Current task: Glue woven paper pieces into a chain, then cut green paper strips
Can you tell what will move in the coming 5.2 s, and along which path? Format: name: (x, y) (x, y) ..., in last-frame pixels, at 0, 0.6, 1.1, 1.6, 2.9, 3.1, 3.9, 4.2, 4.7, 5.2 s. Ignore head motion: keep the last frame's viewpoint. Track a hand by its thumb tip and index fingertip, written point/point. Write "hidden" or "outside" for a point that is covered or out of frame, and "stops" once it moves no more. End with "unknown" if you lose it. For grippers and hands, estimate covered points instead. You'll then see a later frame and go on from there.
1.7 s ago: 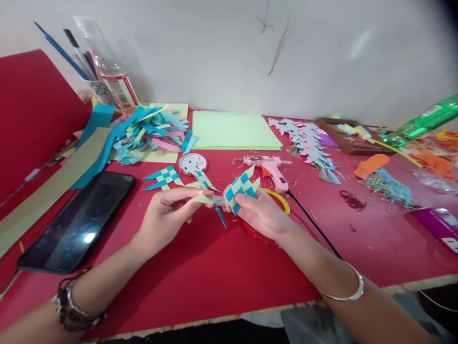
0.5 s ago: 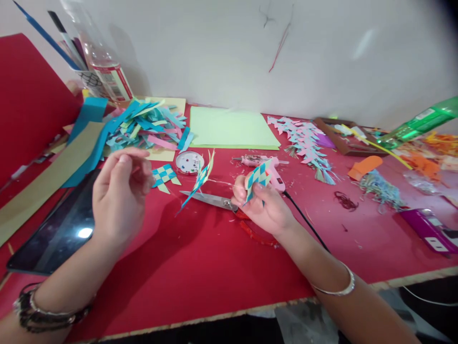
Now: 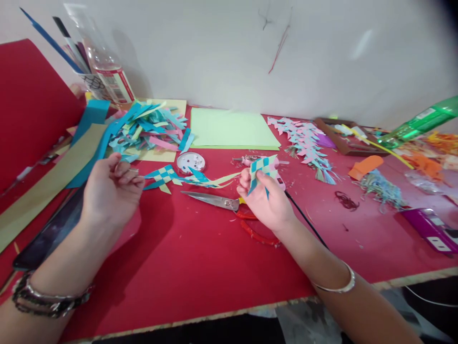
teal and yellow woven paper chain: (200, 179) (213, 189) (213, 190) (213, 190) (215, 191) (215, 191) (195, 169) (171, 153) (101, 124) (193, 164)
teal and yellow woven paper piece: (263, 169) (267, 166) (266, 167) (266, 167) (266, 168) (264, 168) (263, 170) (267, 164) (231, 184) (229, 186)
left hand: (128, 162)/(118, 162) (168, 171)/(169, 159) (174, 174)/(177, 168) (187, 195)/(193, 174) (199, 200)/(197, 208) (201, 201)/(201, 211) (195, 187)/(191, 177) (171, 172)/(167, 164) (127, 151)/(109, 141) (195, 194)/(181, 158)
right hand: (255, 171)/(256, 174) (261, 168)/(260, 174) (261, 168)/(259, 178) (260, 168)/(258, 178) (258, 170)/(260, 176) (258, 172)/(257, 178) (256, 173)/(256, 183) (261, 167)/(265, 174) (236, 184)/(242, 165) (237, 192)/(228, 184)

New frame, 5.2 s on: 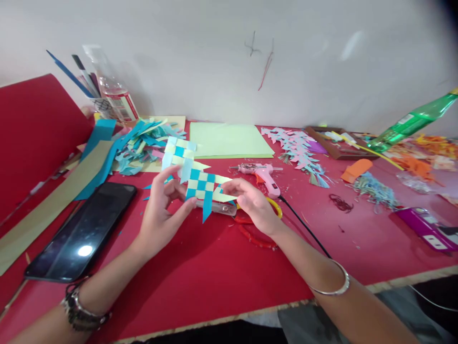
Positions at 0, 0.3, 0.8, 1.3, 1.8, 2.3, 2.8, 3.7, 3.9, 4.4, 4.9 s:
teal and yellow woven paper chain: (192, 173) (197, 178) (198, 177) (204, 165) (185, 178) (162, 176) (156, 179) stops
pink hot glue gun: (264, 174) (264, 174) (264, 174) (264, 174) (264, 174) (262, 174) (265, 152) (245, 195) (242, 196) (242, 193) (244, 190)
left hand: (194, 200)/(182, 168) (198, 202)/(191, 173) (121, 209)/(107, 183) (162, 208)/(152, 178) (208, 193)/(202, 208) (186, 183)/(185, 196) (176, 180)/(175, 194) (180, 184)/(180, 189) stops
right hand: (232, 197)/(224, 190) (226, 200)/(223, 199) (231, 193)/(227, 192) (235, 186)/(234, 186) (241, 185)/(237, 184) (263, 185)/(264, 185) (262, 170)/(264, 168) (245, 193)/(251, 190) stops

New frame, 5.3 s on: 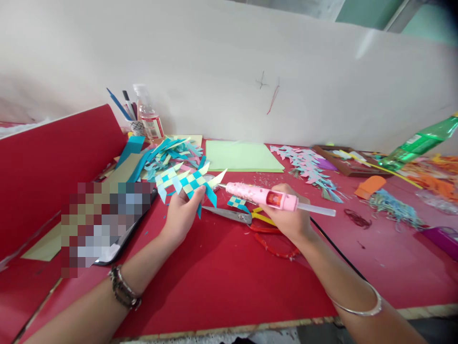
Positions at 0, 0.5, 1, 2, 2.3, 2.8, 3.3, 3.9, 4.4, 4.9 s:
teal and yellow woven paper chain: (184, 180) (183, 179) (184, 179) (183, 177) (183, 176) (182, 176) (180, 175) (175, 173) (180, 175) (183, 177)
pink hot glue gun: (262, 196) (265, 193) (263, 194) (262, 197) (261, 199) (263, 197) (262, 198) (287, 182) (294, 189) (294, 189)
left hand: (204, 187)/(199, 196) (202, 187)/(200, 196) (203, 187)/(200, 196) (206, 188)/(208, 188) (205, 187)/(206, 190) (205, 187)/(205, 192) (202, 185)/(202, 189) (197, 181)/(197, 184) (200, 184)/(199, 193) (203, 185)/(202, 192)
right hand: (262, 196)/(269, 197) (262, 195)/(272, 197) (260, 197)/(270, 197) (259, 199)/(268, 201) (259, 201)/(268, 204) (260, 199)/(270, 203) (259, 202)/(268, 204) (283, 190)/(293, 189) (237, 207)/(238, 191) (241, 207)/(239, 194)

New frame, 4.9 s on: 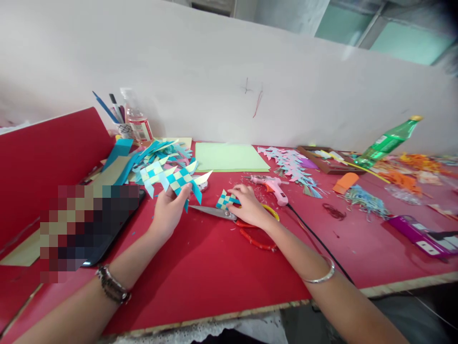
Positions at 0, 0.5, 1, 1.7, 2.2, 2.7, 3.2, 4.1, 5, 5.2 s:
teal and yellow woven paper chain: (170, 178) (171, 177) (175, 178) (181, 182) (180, 184) (179, 186) (180, 186) (180, 190) (180, 193) (181, 195)
teal and yellow woven paper piece: (226, 200) (230, 199) (235, 194) (225, 198) (225, 199) (225, 200) (226, 200) (227, 201) stops
left hand: (189, 185)/(189, 191) (190, 185)/(188, 193) (195, 187)/(194, 196) (205, 194)/(203, 193) (206, 196)/(203, 198) (205, 197)/(202, 203) (206, 197)/(204, 202) (207, 200)/(202, 208) stops
right hand: (228, 205)/(227, 194) (231, 199)/(233, 195) (231, 197)/(232, 198) (223, 201)/(226, 206) (223, 200)/(227, 206) (223, 201)/(226, 205) (224, 201)/(226, 205) (223, 200)/(225, 201) (222, 204)/(223, 205) (222, 203)/(224, 206)

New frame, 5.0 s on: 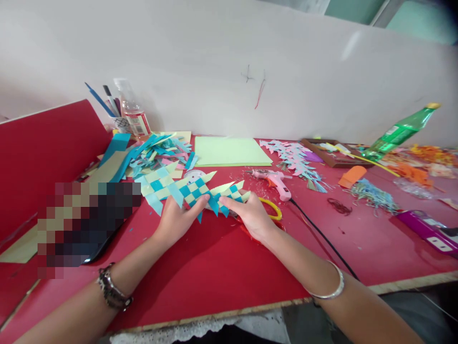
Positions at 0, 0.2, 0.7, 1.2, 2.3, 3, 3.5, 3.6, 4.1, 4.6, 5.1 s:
teal and yellow woven paper chain: (177, 188) (178, 190) (179, 192) (180, 193) (177, 187) (178, 185) (177, 185) (176, 185) (169, 181) (168, 180) (172, 181)
teal and yellow woven paper piece: (225, 196) (226, 196) (227, 197) (228, 198) (222, 199) (222, 200) (222, 199) (221, 197) (216, 187) (214, 185) (218, 190)
left hand: (206, 196)/(201, 204) (208, 197)/(202, 205) (209, 199)/(203, 207) (210, 200)/(202, 212) (208, 194)/(205, 198) (208, 195)/(205, 200) (209, 193)/(206, 198) (209, 192)/(206, 197) (193, 184)/(192, 188) (192, 183)/(191, 188) (196, 185)/(194, 184)
right hand: (220, 199)/(222, 200) (220, 199)/(223, 201) (220, 199)/(223, 203) (220, 199)/(223, 205) (223, 196)/(223, 193) (221, 199)/(224, 203) (220, 199)/(222, 198) (220, 199)/(222, 195) (244, 178)/(247, 179) (239, 183)/(240, 184) (254, 172)/(237, 186)

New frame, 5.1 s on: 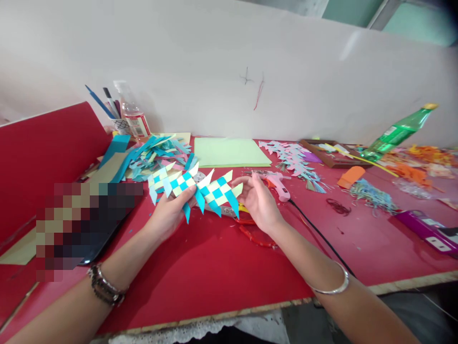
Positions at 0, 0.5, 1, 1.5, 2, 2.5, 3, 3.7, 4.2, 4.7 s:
teal and yellow woven paper chain: (172, 183) (180, 186) (178, 186) (178, 186) (177, 187) (177, 187) (177, 188) (189, 174) (185, 177) (186, 177)
teal and yellow woven paper piece: (217, 191) (227, 195) (226, 196) (225, 196) (224, 196) (224, 195) (224, 195) (231, 187) (235, 188) (236, 187)
left hand: (196, 186)/(193, 185) (212, 203)/(209, 190) (211, 200)/(207, 201) (210, 197)/(208, 199) (210, 198)/(209, 199) (212, 198)/(208, 201) (210, 198)/(208, 199) (213, 206)/(213, 208) (209, 209)/(210, 214) (206, 206)/(206, 213)
right hand: (253, 173)/(236, 187) (222, 199)/(223, 203) (220, 200)/(223, 210) (220, 200)/(218, 206) (220, 200)/(217, 206) (222, 198)/(219, 200) (221, 199)/(218, 202) (229, 192)/(226, 195) (230, 191)/(224, 193) (231, 191)/(227, 191)

